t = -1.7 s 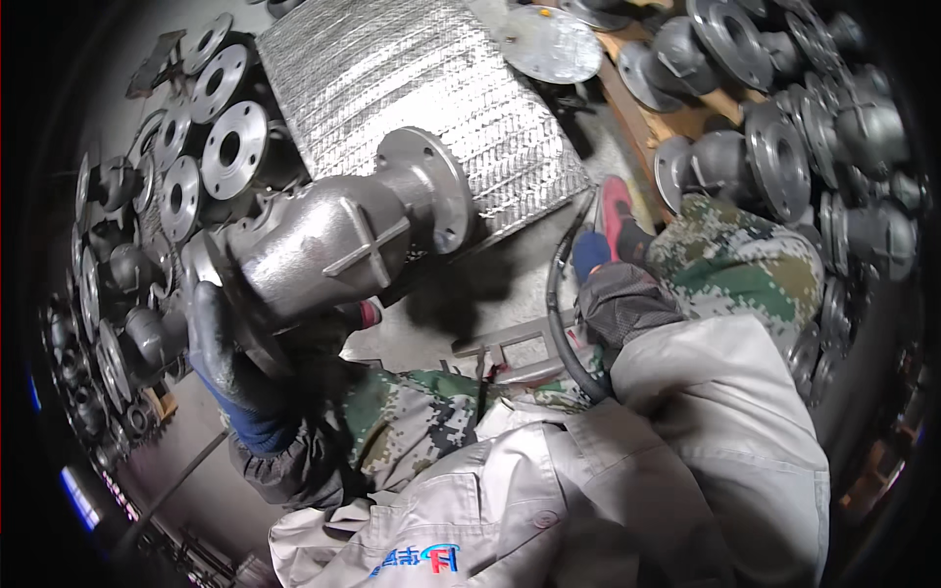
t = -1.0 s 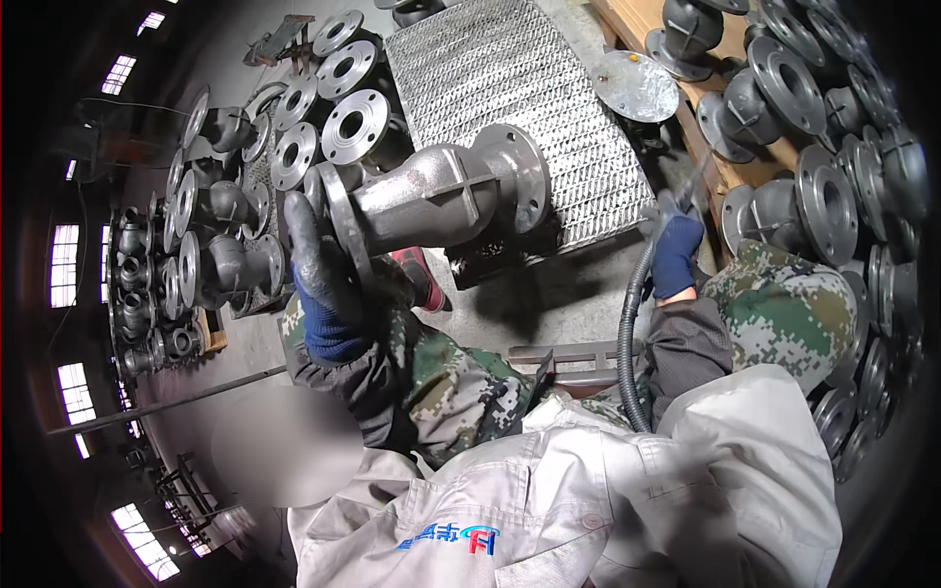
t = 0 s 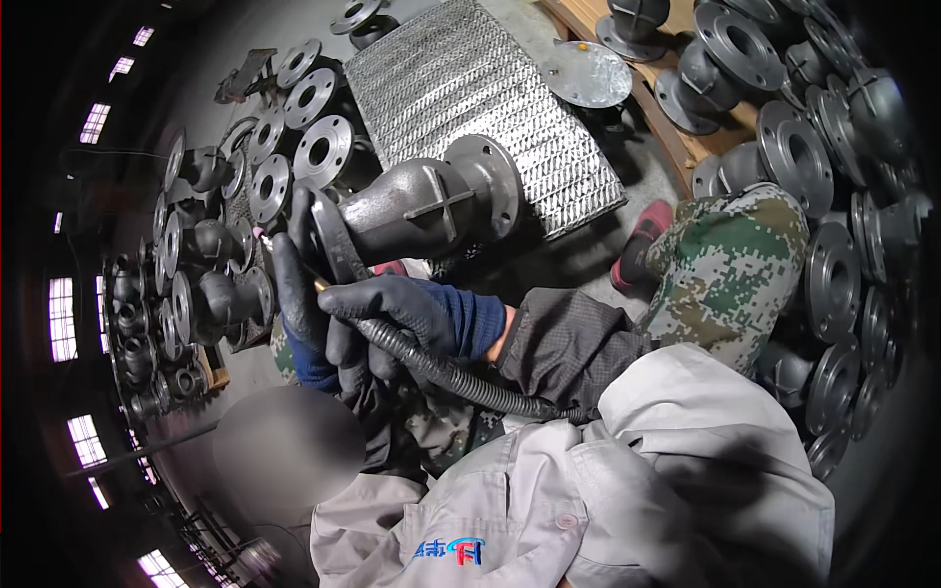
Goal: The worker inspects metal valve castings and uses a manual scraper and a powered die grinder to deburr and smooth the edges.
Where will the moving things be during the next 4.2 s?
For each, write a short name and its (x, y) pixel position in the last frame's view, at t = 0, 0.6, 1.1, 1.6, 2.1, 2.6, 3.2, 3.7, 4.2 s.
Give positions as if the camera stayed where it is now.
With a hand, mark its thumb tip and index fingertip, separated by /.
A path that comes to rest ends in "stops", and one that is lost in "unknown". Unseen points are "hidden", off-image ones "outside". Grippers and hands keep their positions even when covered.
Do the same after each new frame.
grey flanged valve casting: (416, 210) (402, 211) (402, 207) (403, 210) (400, 204) (390, 212) (391, 212) (391, 198) (392, 194)
die grinder with black hose: (335, 298) (516, 247) (514, 245) (515, 242) (505, 238) (516, 235) (400, 285) (415, 297) (427, 260)
thin metal hand scraper: (433, 229) (521, 187) (521, 191) (527, 191) (513, 185) (537, 186) (396, 241) (406, 271) (433, 230)
left hand: (271, 269)/(299, 193) (355, 279)/(314, 228) (351, 271)/(315, 222) (345, 268)/(310, 225) (363, 274)/(305, 221) (333, 254)/(281, 214) (330, 265)/(298, 231) (281, 210)/(312, 195) (280, 211)/(317, 203)
right hand: (383, 357)/(328, 309) (503, 227)/(487, 235) (506, 227)/(481, 238) (516, 226)/(484, 242) (500, 218)/(476, 235) (511, 224)/(492, 242) (393, 286)/(388, 313) (405, 302)/(403, 310) (420, 259)/(411, 269)

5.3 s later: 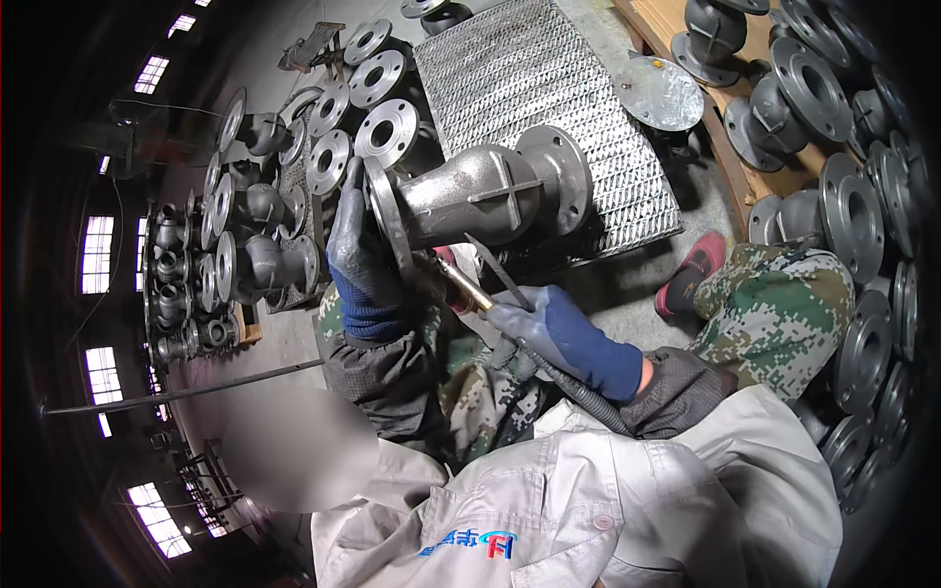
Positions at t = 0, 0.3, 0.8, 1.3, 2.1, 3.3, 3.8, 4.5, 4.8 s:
grey flanged valve casting: (476, 197) (480, 197) (477, 196) (483, 195) (506, 191) (472, 198) (471, 199) stops
die grinder with black hose: (496, 313) (499, 290) (499, 309) (390, 268) (637, 188) (651, 254) (651, 254) (651, 254) hidden
thin metal hand scraper: (497, 270) (526, 252) (462, 230) (400, 211) hidden (549, 189) stops
left hand: (378, 202)/(370, 163) (356, 191)/(370, 158) (395, 212)/(371, 167) (326, 231)/(371, 188) (444, 218)/(398, 159) (396, 259)/(395, 217) (396, 259)/(394, 221) (395, 256)/(397, 220) (383, 237)/(352, 216)
right hand: (491, 311)/(483, 317) (497, 303)/(481, 292) (493, 327)/(481, 305) (397, 293)/(371, 276) (624, 184)/(620, 196) (568, 236)/(561, 190) (574, 246)/(562, 196) (572, 233)/(553, 183) (573, 241)/(563, 197)

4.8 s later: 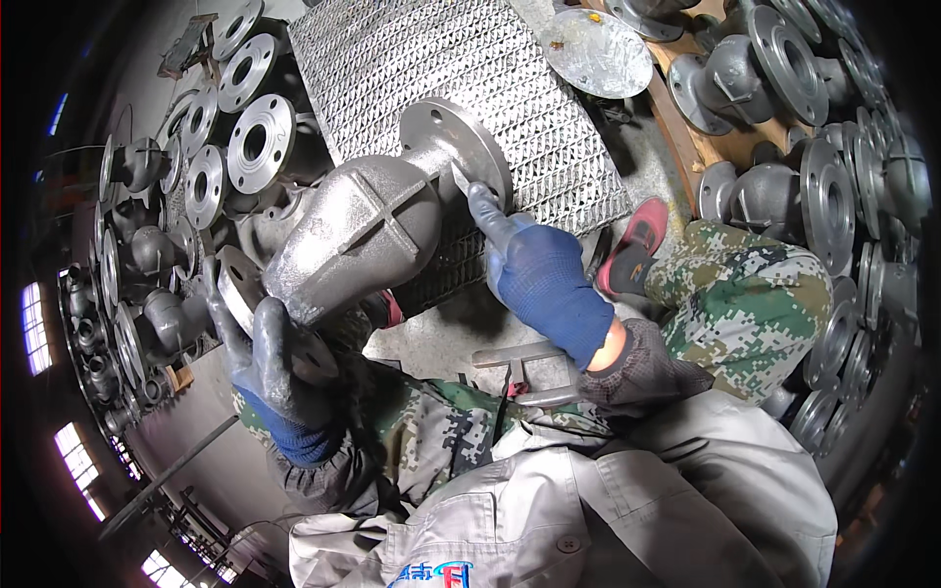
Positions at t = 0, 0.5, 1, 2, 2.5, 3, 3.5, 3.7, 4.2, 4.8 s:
grey flanged valve casting: (363, 231) (364, 230) (364, 232) (356, 246) (385, 250) (412, 232) (433, 214) (431, 246) (432, 274) (462, 255)
thin metal hand scraper: (463, 182) (459, 174) (460, 163) (476, 119) hidden hidden hidden hidden hidden hidden
left hand: (264, 310)/(227, 278) (285, 326)/(268, 290) (273, 317)/(242, 278) (264, 322)/(245, 292) (313, 326)/(244, 294) (287, 288)/(267, 245) (340, 309)/(264, 214) (352, 356)/(266, 261) (358, 373)/(293, 307) (429, 390)/(325, 302)
right hand: (501, 247)/(482, 193) (491, 215)/(465, 175) (490, 228)/(467, 188) (493, 148)/(481, 123) (530, 175)/(512, 158) (559, 130)/(553, 113) (584, 151)/(580, 133) (587, 211)/(588, 186) (577, 233)/(572, 214) (600, 210)/(588, 194)

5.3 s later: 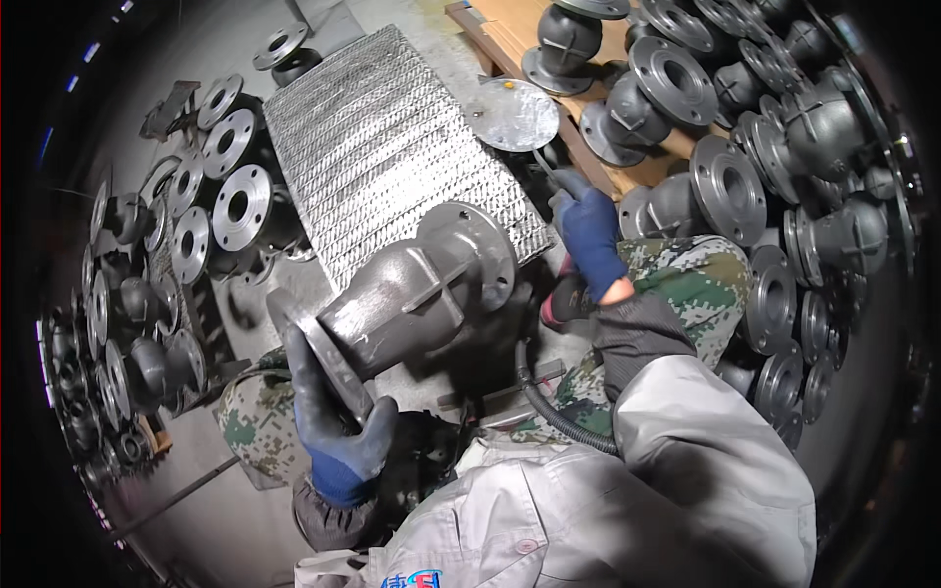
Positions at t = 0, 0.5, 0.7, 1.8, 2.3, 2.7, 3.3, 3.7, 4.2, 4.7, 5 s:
grey flanged valve casting: (400, 306) (404, 299) (404, 296) (385, 302) (384, 301) (382, 301) (384, 299) (398, 274) (362, 249) (342, 263) (354, 274)
thin metal hand scraper: (545, 163) (532, 157) (532, 157) (380, 313) (378, 326) (373, 329) (378, 326) (590, 176) (508, 205) (484, 183) (504, 175)
left hand: (376, 403)/(298, 336) (370, 412)/(292, 332) (368, 414)/(290, 335) (375, 392)/(292, 326) (375, 393)/(292, 327) (378, 394)/(294, 327) (372, 391)/(293, 330) (340, 339)/(269, 276) (289, 288)/(255, 252) (285, 315)/(265, 279) (230, 293)/(259, 266)
right hand: (563, 190)/(559, 168) (541, 173)/(535, 164) (536, 174)/(530, 157) (465, 325)/(414, 303) (470, 348)/(415, 308) (441, 343)/(413, 318) (448, 343)/(405, 312) (559, 183)/(547, 172) (489, 217)/(479, 242) (467, 201)/(458, 219) (473, 204)/(462, 214)

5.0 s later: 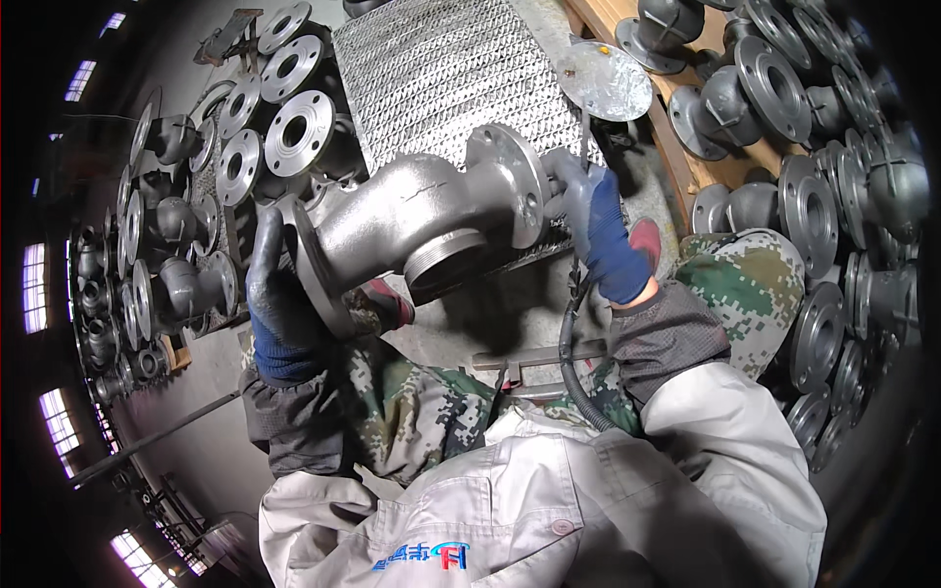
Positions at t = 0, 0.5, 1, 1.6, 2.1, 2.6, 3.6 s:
grey flanged valve casting: (412, 218) (422, 189) (414, 189) (473, 163) (481, 171) (433, 241) (411, 201)
thin metal hand scraper: (585, 140) (589, 86) hidden hidden (604, 74) (477, 68) hidden
left hand: (270, 223)/(306, 198) (328, 230)/(289, 181) (317, 182)/(348, 143) (377, 137)/(376, 113) (460, 191)/(441, 140) (335, 237)/(374, 222) (318, 175)/(352, 152)
right hand: (549, 163)/(535, 173) (557, 106)/(539, 117) (467, 181)/(457, 108) (523, 79)/(522, 57) (566, 82)/(560, 102) (439, 108)/(441, 120) (459, 84)/(454, 103)

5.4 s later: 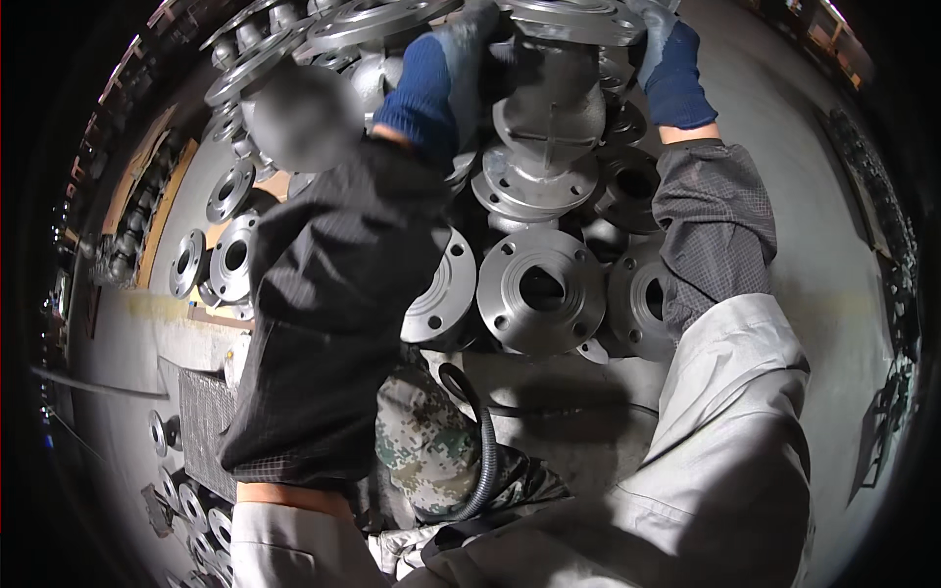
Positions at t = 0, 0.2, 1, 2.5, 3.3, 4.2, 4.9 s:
thin metal hand scraper: hidden outside hidden (236, 507) (198, 435) (204, 399) hidden
grey flanged valve casting: hidden hidden (234, 527) (269, 555) (229, 515) (221, 489) (239, 512)
left hand: (529, 64)/(518, 37) (400, 181)/(411, 166) (244, 525)/(230, 529) (251, 573)/(259, 561) (235, 537)/(246, 529) (223, 511)/(238, 507) (227, 530)/(234, 513)
right hand: (643, 3)/outside (648, 16)/outside (158, 436)/(172, 432) (252, 525)/(260, 528) (215, 460)/(231, 457) (231, 438)/(220, 426) (222, 514)/(211, 503)

